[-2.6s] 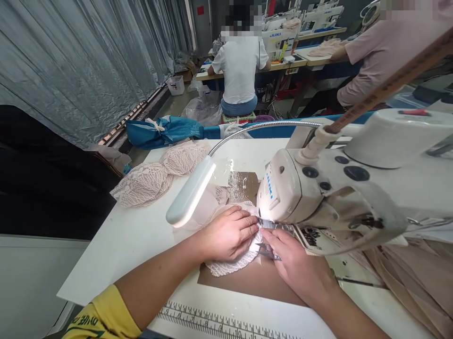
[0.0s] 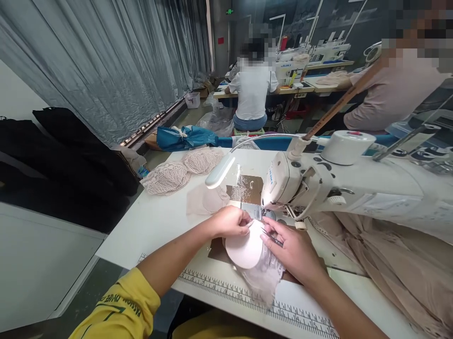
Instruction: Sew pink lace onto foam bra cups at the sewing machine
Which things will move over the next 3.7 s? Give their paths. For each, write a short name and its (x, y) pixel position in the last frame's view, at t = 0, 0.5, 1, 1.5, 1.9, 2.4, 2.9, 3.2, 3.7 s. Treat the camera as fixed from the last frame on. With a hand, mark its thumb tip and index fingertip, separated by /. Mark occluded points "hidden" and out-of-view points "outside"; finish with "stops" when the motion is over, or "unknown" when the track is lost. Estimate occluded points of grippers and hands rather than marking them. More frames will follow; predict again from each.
foam bra cup with pink lace: (250, 254) (253, 272) (251, 261) stops
small metal thread snips: (275, 239) (276, 246) (278, 240) (277, 241) (260, 232) stops
left hand: (250, 231)/(249, 227) (250, 252)/(248, 240) (239, 234)/(235, 232) (248, 233)/(244, 234) (251, 229)/(249, 233) (252, 229)/(254, 233) (253, 228)/(255, 233) (253, 228)/(255, 235) (254, 229)/(251, 240)
right hand: (265, 232)/(262, 218) (263, 241)/(253, 241) (264, 235)/(264, 245) (264, 235)/(263, 242) (266, 240)/(260, 223) (265, 238)/(261, 222) (265, 238)/(261, 223) (266, 239)/(260, 223) (267, 241)/(257, 225)

